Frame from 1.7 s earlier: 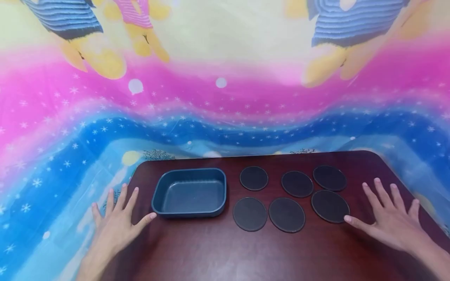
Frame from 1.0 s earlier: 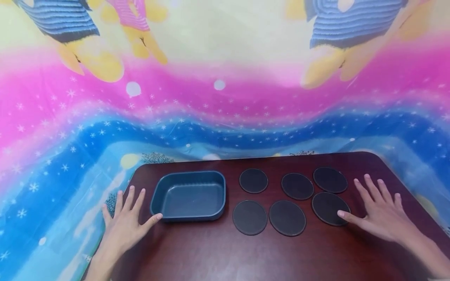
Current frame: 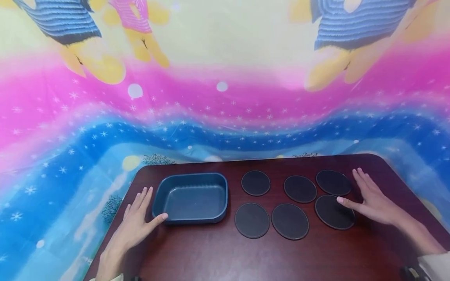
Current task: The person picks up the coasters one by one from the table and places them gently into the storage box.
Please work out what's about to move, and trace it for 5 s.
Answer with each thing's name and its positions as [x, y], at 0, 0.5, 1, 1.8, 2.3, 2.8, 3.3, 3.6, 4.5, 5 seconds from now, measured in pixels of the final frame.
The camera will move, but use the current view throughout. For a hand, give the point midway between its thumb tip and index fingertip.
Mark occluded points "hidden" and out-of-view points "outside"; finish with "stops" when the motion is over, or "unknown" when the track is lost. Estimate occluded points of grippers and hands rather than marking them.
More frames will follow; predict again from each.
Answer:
round black coaster: [333, 183] [333, 183] [333, 183] [333, 183] [333, 182] [336, 179] [340, 180] [344, 178] [337, 177] [323, 178]
right hand: [351, 184] [351, 178] [350, 176] [345, 172] [337, 178] [340, 176] [348, 174] [353, 170] [350, 172] [336, 171]

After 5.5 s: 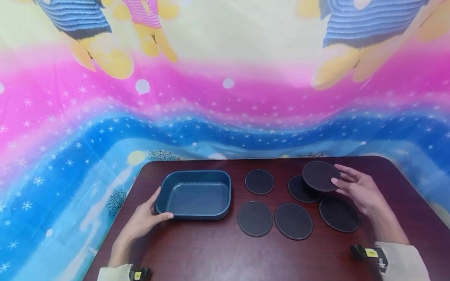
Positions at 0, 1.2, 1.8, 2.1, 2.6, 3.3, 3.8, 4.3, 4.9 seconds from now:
round black coaster: [321, 176] [306, 179] [291, 181] [284, 181] [274, 182] [258, 181] [248, 182] [236, 181] [226, 183]
right hand: [335, 171] [320, 173] [304, 175] [297, 175] [286, 175] [271, 174] [261, 174] [249, 173] [239, 175]

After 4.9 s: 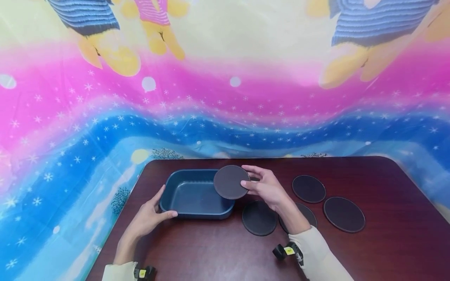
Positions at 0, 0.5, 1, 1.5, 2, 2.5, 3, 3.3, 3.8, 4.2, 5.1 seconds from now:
round black coaster: [231, 182] [224, 186] [216, 190] [214, 191] [212, 193] [211, 194] [212, 195] [213, 198] stops
right hand: [244, 174] [236, 178] [228, 181] [224, 183] [221, 184] [220, 185] [219, 186] [216, 188] [223, 182] [242, 182] [297, 185]

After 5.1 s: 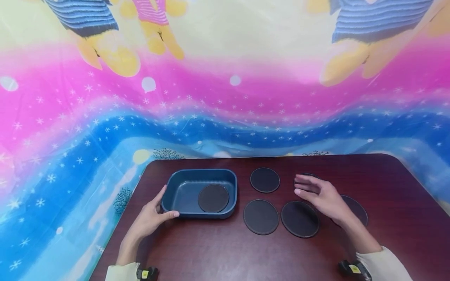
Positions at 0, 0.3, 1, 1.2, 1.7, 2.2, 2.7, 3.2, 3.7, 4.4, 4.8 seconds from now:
round black coaster: [347, 212] [347, 212] [347, 212] [347, 212] [347, 212] [347, 212] [350, 210] [350, 209] [348, 206] [341, 204] [336, 202]
right hand: [298, 184] [318, 186] [350, 195] [353, 197] [350, 206] [351, 207] [355, 201] [358, 198] [357, 195] [349, 193] [344, 192]

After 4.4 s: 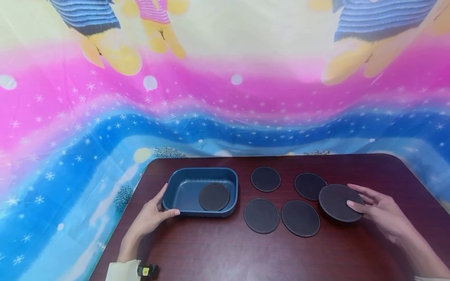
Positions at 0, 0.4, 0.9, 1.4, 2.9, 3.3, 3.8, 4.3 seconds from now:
round black coaster: [342, 203] [337, 201] [329, 198] [322, 196] [290, 193] [282, 190] [274, 188] [263, 187]
right hand: [350, 193] [345, 191] [337, 188] [329, 186] [305, 185] [296, 182] [287, 180] [276, 179]

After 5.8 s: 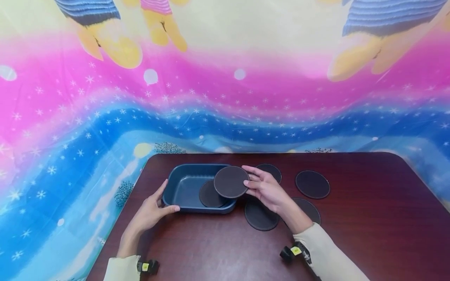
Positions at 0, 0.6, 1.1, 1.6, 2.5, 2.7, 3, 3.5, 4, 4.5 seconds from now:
round black coaster: [231, 182] [221, 184] [216, 186] [213, 187] [215, 191] [217, 194] stops
right hand: [245, 174] [234, 175] [228, 176] [223, 177] [222, 178] [228, 175] [245, 176] [273, 182] [299, 188] [308, 201]

